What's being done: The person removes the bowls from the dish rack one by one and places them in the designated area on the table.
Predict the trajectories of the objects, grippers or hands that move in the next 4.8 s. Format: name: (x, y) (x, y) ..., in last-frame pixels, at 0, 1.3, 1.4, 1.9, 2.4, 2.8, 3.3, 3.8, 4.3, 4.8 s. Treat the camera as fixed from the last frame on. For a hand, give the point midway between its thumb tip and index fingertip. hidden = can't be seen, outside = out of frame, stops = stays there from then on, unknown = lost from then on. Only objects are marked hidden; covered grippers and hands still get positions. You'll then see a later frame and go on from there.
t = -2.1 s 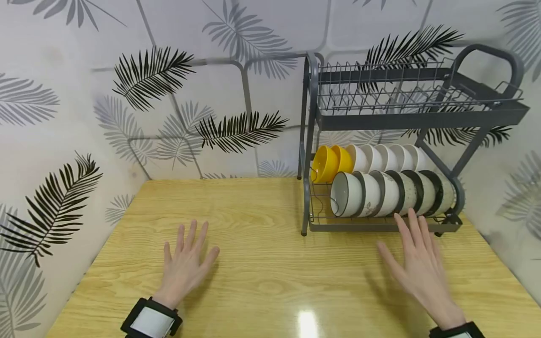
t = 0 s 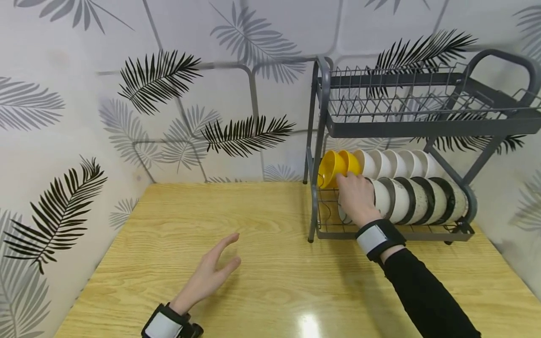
white bowl with dark rim: (352, 201) (345, 189) (344, 191) (346, 194) (352, 197) (355, 210) (347, 239) (332, 264) (315, 278) (299, 265)
right hand: (337, 184) (337, 176) (342, 177) (357, 175) (362, 178) (360, 189) (345, 211) (324, 232) (310, 244) (314, 237)

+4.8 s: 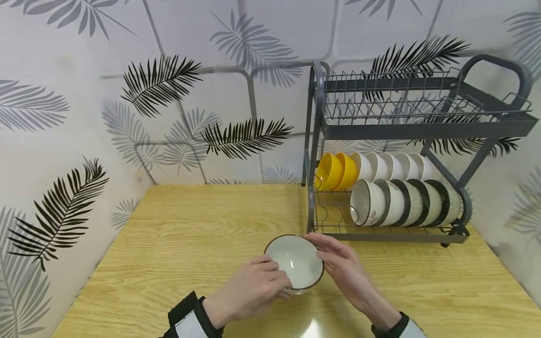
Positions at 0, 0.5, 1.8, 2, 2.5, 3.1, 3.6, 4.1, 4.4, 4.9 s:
white bowl with dark rim: (294, 264) (264, 233) (258, 204) stops
left hand: (289, 284) (271, 250) (269, 216) (269, 214) (270, 212) (271, 207) (276, 216) (280, 217) stops
right hand: (310, 237) (320, 240) (348, 241) (349, 241) (351, 240) (358, 232) (367, 225) (360, 210) (357, 199) (349, 195)

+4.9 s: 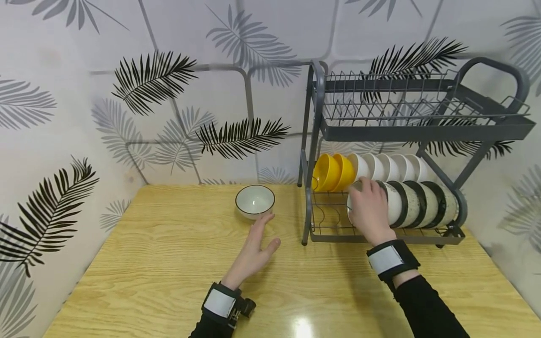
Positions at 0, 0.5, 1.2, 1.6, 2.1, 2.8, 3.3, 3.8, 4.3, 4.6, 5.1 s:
white bowl with dark rim: (363, 204) (362, 203) (360, 199) (356, 191) (346, 207) (310, 239) (300, 248) (304, 248) (307, 245) (303, 241) (267, 212)
left hand: (277, 221) (275, 220) (276, 222) (276, 222) (277, 218) (284, 219) (290, 225) (301, 233) (305, 267) (303, 260) (276, 231)
right hand: (346, 196) (347, 187) (350, 183) (354, 176) (357, 185) (319, 211) (307, 219) (307, 219) (311, 217) (311, 213) (319, 203)

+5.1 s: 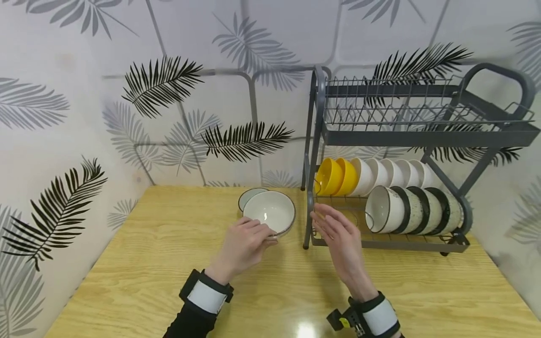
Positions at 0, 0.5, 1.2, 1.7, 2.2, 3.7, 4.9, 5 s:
white bowl with dark rim: (269, 214) (255, 198) stops
left hand: (277, 234) (268, 211) (269, 211) (270, 211) (269, 211) (278, 216) stops
right hand: (320, 206) (321, 208) (321, 210) (319, 211) (320, 210) (369, 201) (370, 185) (370, 186)

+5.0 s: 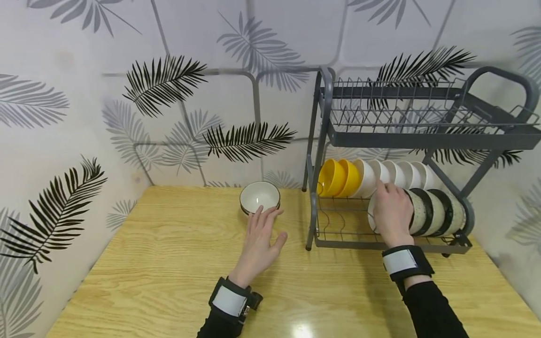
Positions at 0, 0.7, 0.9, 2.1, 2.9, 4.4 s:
white bowl with dark rim: (386, 209) (385, 206) (383, 205) (377, 210) (360, 227) (325, 249)
left hand: (284, 217) (283, 218) (283, 217) (283, 216) (293, 217) (320, 267)
right hand: (373, 187) (368, 188) (369, 187) (388, 193) (369, 207) (327, 219)

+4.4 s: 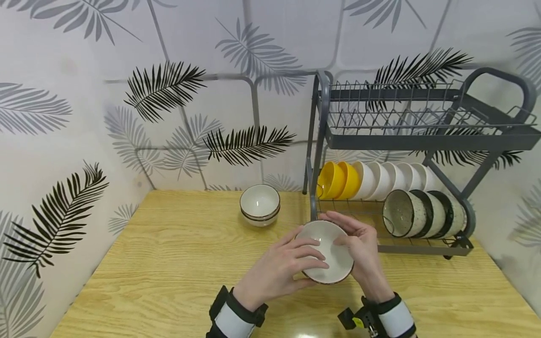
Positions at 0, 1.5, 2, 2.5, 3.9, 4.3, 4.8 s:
white bowl with dark rim: (325, 252) (321, 251) (318, 250) (301, 239) (250, 202) (250, 194) (252, 196)
left hand: (319, 269) (316, 275) (316, 273) (302, 261) (261, 218) (262, 209) (264, 208)

